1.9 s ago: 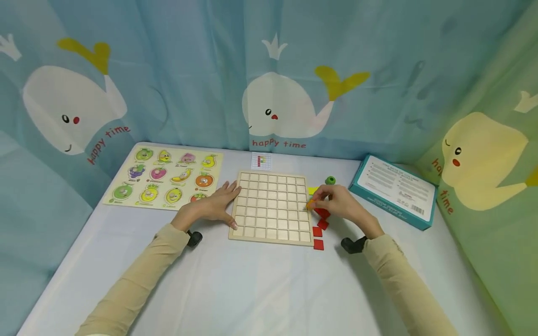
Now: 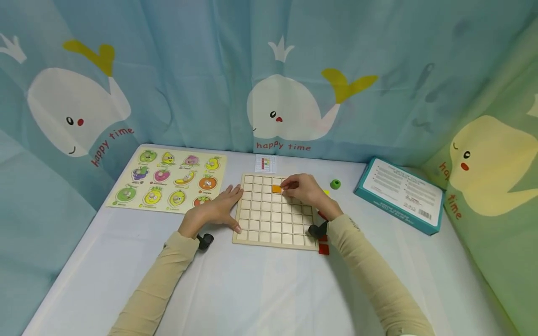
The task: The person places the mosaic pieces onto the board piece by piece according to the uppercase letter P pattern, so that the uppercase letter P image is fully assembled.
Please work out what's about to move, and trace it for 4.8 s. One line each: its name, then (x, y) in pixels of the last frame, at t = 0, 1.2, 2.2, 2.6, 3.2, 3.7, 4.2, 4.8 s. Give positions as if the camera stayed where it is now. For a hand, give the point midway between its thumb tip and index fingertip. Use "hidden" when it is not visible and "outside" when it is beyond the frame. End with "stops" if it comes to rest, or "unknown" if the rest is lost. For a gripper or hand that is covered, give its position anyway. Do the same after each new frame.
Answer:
red square tile: (323, 213) (323, 213) (323, 210) (305, 201) (281, 190) (270, 188) stops
right hand: (291, 190) (331, 203) (333, 210) (316, 197) (295, 188) (282, 187) (279, 188) (297, 192)

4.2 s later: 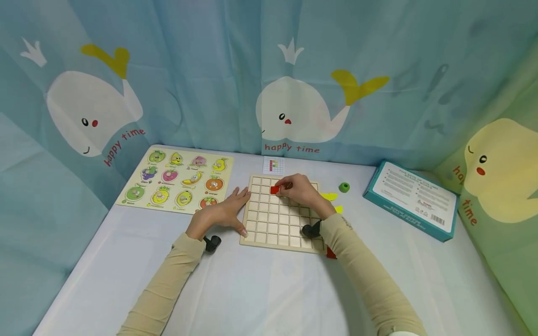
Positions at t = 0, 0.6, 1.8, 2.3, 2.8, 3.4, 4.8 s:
red square tile: hidden hidden (339, 223) (339, 221) (319, 210) (293, 201) (275, 198)
right hand: (287, 190) (306, 195) (350, 222) (348, 217) (332, 206) (306, 200) (300, 203)

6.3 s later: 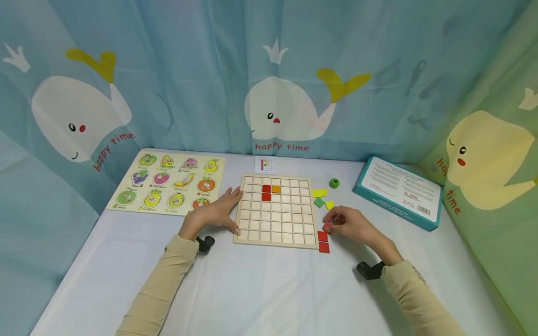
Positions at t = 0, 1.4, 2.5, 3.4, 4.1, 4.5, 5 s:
red square tile: (327, 227) (286, 207) (266, 205) stops
red square tile: (323, 236) (323, 236) (323, 236) (323, 236) (323, 236) (322, 233) (308, 225)
right hand: (336, 226) (298, 206) (279, 205) (318, 221) (332, 234) (331, 233) (319, 222)

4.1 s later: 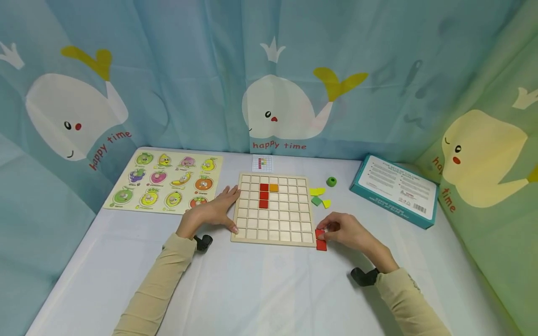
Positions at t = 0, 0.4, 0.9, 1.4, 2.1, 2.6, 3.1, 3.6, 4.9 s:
red square tile: (320, 234) (320, 232) (305, 223) (283, 216) (265, 213) stops
red square tile: (321, 245) (321, 245) (321, 245) (321, 245) (321, 245) (321, 245) (321, 245) (321, 245) (312, 231)
right hand: (329, 233) (329, 231) (316, 221) (295, 216) (277, 213) (278, 214) (303, 222) (328, 237) (322, 230)

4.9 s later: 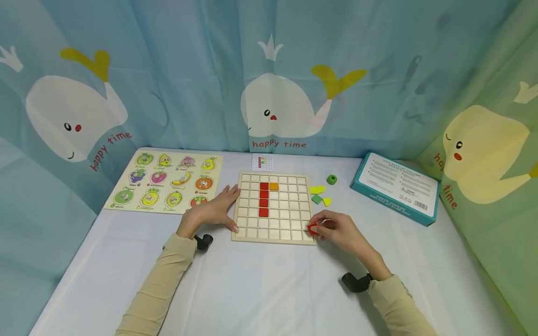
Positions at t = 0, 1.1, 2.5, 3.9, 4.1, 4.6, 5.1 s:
red square tile: (313, 230) (270, 221) (263, 222) stops
green square tile: (317, 199) (317, 199) (317, 199) (315, 199) (317, 200) (307, 197) (287, 199)
right hand: (322, 228) (282, 222) (301, 213) (329, 200) (328, 200) (317, 195) (299, 198)

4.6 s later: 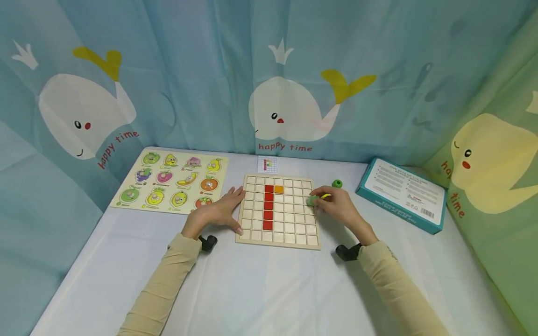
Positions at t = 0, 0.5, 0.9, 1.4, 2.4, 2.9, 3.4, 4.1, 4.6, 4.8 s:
green square tile: (312, 201) (292, 202) (283, 204) (278, 206) stops
yellow triangular tile: (327, 193) (327, 193) (327, 193) (327, 193) (327, 192) (327, 192) (327, 195) (325, 196) (304, 204) (298, 206)
right hand: (322, 199) (304, 201) (295, 204) (291, 207) (330, 196) (332, 193) (337, 196) (335, 197) (317, 202) (310, 204)

